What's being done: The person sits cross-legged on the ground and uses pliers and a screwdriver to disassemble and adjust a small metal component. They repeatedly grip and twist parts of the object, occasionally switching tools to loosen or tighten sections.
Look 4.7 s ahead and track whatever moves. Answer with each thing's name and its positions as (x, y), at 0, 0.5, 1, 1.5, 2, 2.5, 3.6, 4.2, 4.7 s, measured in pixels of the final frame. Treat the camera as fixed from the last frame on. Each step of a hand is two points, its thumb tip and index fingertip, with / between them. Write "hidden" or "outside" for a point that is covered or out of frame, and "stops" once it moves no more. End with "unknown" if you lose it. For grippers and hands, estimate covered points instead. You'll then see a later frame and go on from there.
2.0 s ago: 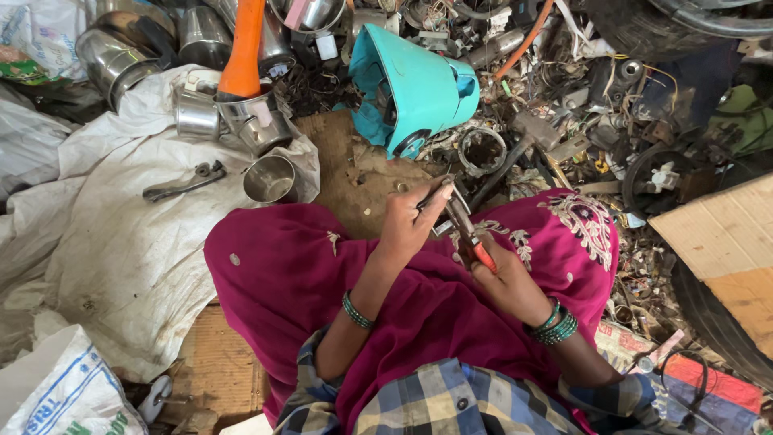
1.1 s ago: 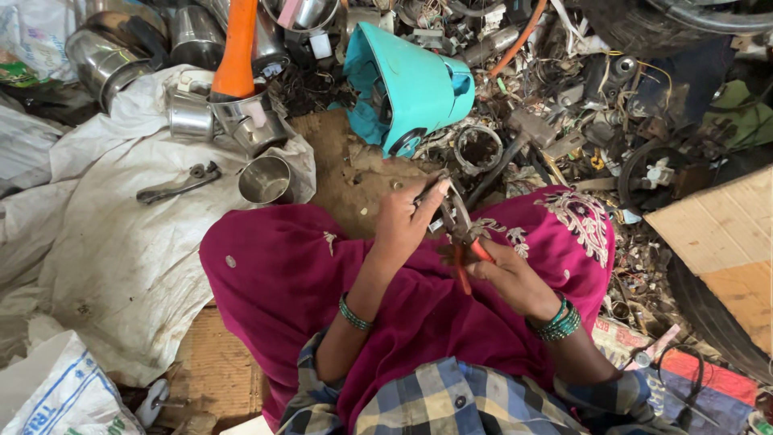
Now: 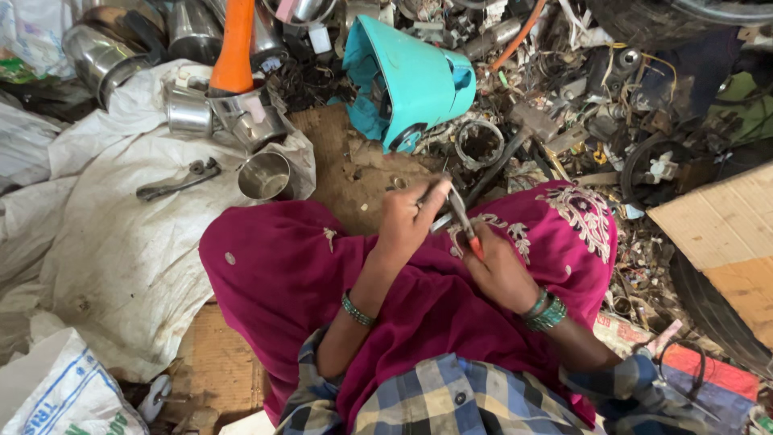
red-handled pliers: (467, 230) (458, 229) (460, 229) (463, 232) (465, 234) (462, 235) (463, 236) (499, 241) (472, 217)
small metal frame component: (440, 203) (434, 193) (437, 197) (436, 201) (437, 203) (434, 204) (415, 192) (433, 157) (436, 167)
left hand: (444, 185)/(447, 176) (432, 179)/(429, 163) (440, 185)/(438, 170) (439, 185)/(441, 176) (440, 186)/(443, 177) (440, 191)/(442, 186) (405, 173)/(416, 173) (415, 129)/(427, 132) (410, 139)/(429, 134)
right hand: (469, 250)/(467, 237) (460, 257)/(445, 252) (471, 255)/(446, 248) (470, 260)/(449, 255) (471, 256)/(457, 255) (461, 259)/(467, 265) (478, 262)/(458, 243) (505, 262)/(511, 247) (484, 252)/(473, 223)

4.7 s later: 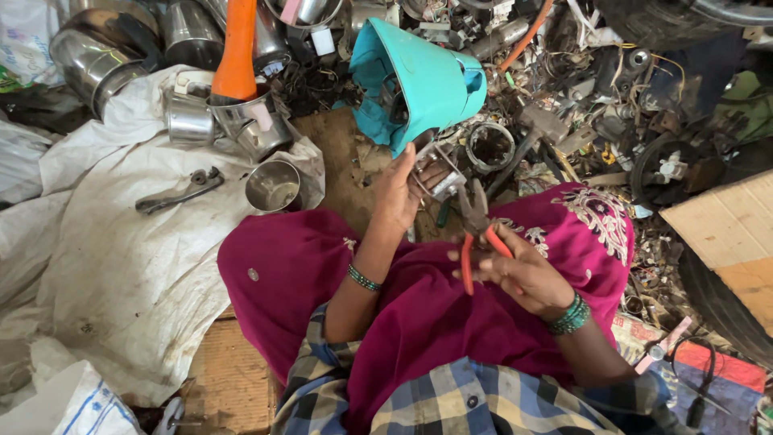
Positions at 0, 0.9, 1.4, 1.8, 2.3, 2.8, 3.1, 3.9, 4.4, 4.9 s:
red-handled pliers: (477, 227) (462, 219) (463, 219) (463, 223) (461, 223) (464, 242) (464, 242) (464, 237) (462, 223) (450, 214)
small metal frame component: (437, 174) (451, 178) (450, 178) (449, 180) (447, 185) (446, 205) (447, 210) (442, 207) (430, 182) (427, 167)
left hand: (409, 146)/(429, 139) (441, 160)/(456, 157) (442, 161)/(456, 156) (440, 159)/(456, 163) (446, 169)/(454, 171) (456, 203)/(457, 195) (456, 206)/(457, 201) (450, 202)/(452, 196) (421, 165)/(429, 159) (414, 157)/(429, 147)
right hand: (491, 263)/(478, 232) (463, 250)/(466, 234) (467, 251)/(477, 226) (467, 245)/(470, 234) (466, 250)/(474, 227) (528, 276)/(549, 229) (532, 343)/(550, 306) (472, 252)/(480, 238) (476, 253)/(455, 231) (463, 242)/(452, 226)

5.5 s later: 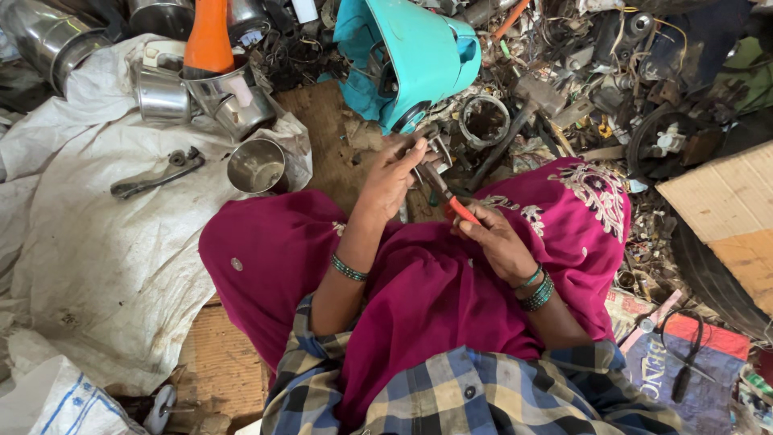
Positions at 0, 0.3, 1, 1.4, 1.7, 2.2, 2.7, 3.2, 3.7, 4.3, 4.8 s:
red-handled pliers: (448, 198) (450, 198) (450, 198) (454, 203) (458, 205) (457, 209) (456, 205) (465, 195) (461, 207) (461, 210) (463, 223)
small metal frame component: (429, 152) (431, 154) (434, 156) (441, 160) (444, 162) (444, 171) (442, 167) (451, 162) (447, 167) (449, 165) (450, 184)
left hand: (420, 143)/(429, 135) (424, 145)/(433, 142) (423, 142)/(437, 141) (431, 146)/(444, 141) (431, 149)/(445, 140) (437, 157)/(450, 151) (433, 154)/(442, 145) (438, 153)/(448, 159) (431, 147)/(446, 146) (439, 151)/(454, 146) (429, 149)/(458, 150)
right hand: (464, 224)/(451, 208) (463, 221)/(451, 212) (462, 224)/(452, 214) (460, 229)/(458, 216) (462, 224)/(457, 227) (460, 236)/(458, 233) (461, 229)/(466, 218) (467, 215)/(480, 200) (466, 236)/(459, 236) (465, 235)/(461, 238) (467, 257)/(458, 246)

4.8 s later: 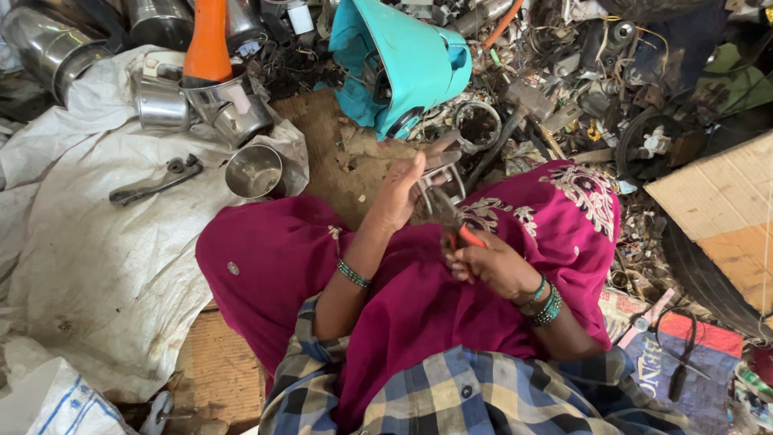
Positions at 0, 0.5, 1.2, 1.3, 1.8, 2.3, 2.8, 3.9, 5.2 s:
left hand: (419, 152)/(447, 153) (405, 150)/(456, 172) (413, 158)/(463, 170) (415, 158)/(463, 169) (433, 158)/(454, 172) (405, 147)/(455, 167) (408, 149)/(460, 169) (418, 162)/(457, 180) (399, 154)/(458, 176)
right hand: (459, 257)/(450, 247) (450, 264)/(445, 255) (457, 244)/(459, 219) (457, 240)/(462, 216) (467, 245)/(468, 205) (454, 253)/(458, 265) (453, 250)/(456, 262) (454, 262)/(458, 254) (460, 257)/(436, 246)

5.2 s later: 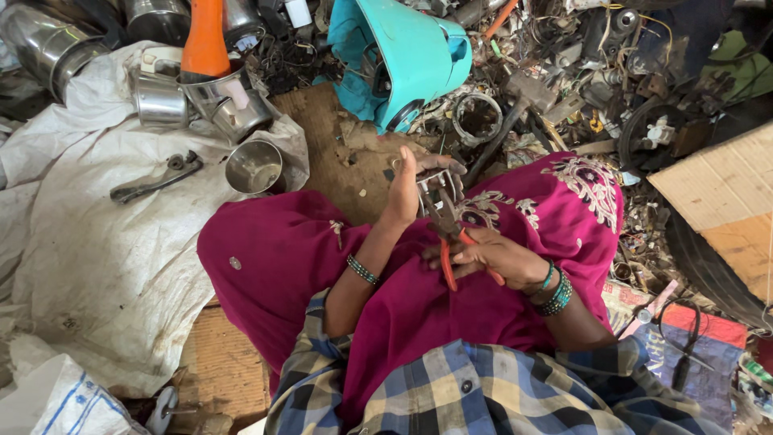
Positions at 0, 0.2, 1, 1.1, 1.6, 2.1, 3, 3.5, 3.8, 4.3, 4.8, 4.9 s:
red-handled pliers: (451, 233) (452, 234) (449, 236) (451, 236) (451, 235) (456, 228) (451, 227) (452, 229) (449, 232) (451, 227) (445, 218) (446, 215)
small metal frame component: (437, 191) (437, 194) (439, 194) (439, 194) (441, 198) (425, 179) (437, 187) (439, 191) (440, 190) (436, 186) (436, 186) (423, 179)
left hand: (400, 148)/(460, 170) (401, 150)/(463, 176) (399, 154)/(462, 175) (402, 155)/(463, 177) (405, 156)/(460, 180) (382, 139)/(442, 155) (408, 142)/(455, 167) (413, 146)/(456, 170) (410, 151)/(457, 172) (408, 152)/(452, 172) (402, 152)/(448, 164) (381, 143)/(427, 155)
right hand: (462, 251)/(439, 241) (462, 257)/(437, 256) (458, 261)/(427, 247) (457, 262)/(432, 255) (456, 269)/(453, 259) (459, 255)/(446, 258) (457, 249)/(446, 250) (454, 251)/(449, 254) (445, 254)/(451, 254) (446, 250)/(455, 256) (446, 234)/(455, 217) (447, 238)/(455, 230)

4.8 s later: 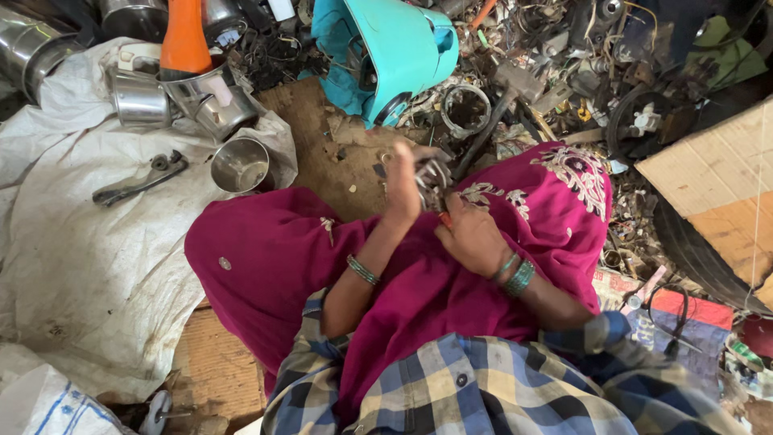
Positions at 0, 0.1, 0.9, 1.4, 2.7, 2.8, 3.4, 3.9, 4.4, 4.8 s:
red-handled pliers: (441, 213) (442, 210) (455, 217) (449, 214) (453, 212) (453, 212) (456, 222) (454, 216) (456, 215) (444, 226)
small metal frame component: (431, 180) (418, 173) (411, 169) (416, 176) (426, 181) (426, 181) (434, 189) (430, 188) (424, 181) (431, 185)
left hand: (396, 146)/(443, 158) (375, 137)/(422, 149) (372, 127)/(423, 144) (371, 131)/(433, 152) (389, 135)/(446, 160) (390, 136)/(446, 161) (404, 147)/(453, 171) (400, 149)/(447, 172) (392, 135)/(441, 157) (397, 136)/(450, 164)
right hand: (442, 228)/(450, 211) (443, 232)/(450, 224) (457, 241)/(455, 228) (459, 235)/(445, 226) (464, 233)/(451, 225) (463, 234)/(451, 226) (448, 250)/(448, 246) (450, 247)/(453, 240) (448, 244)/(438, 242) (445, 250)/(447, 259)

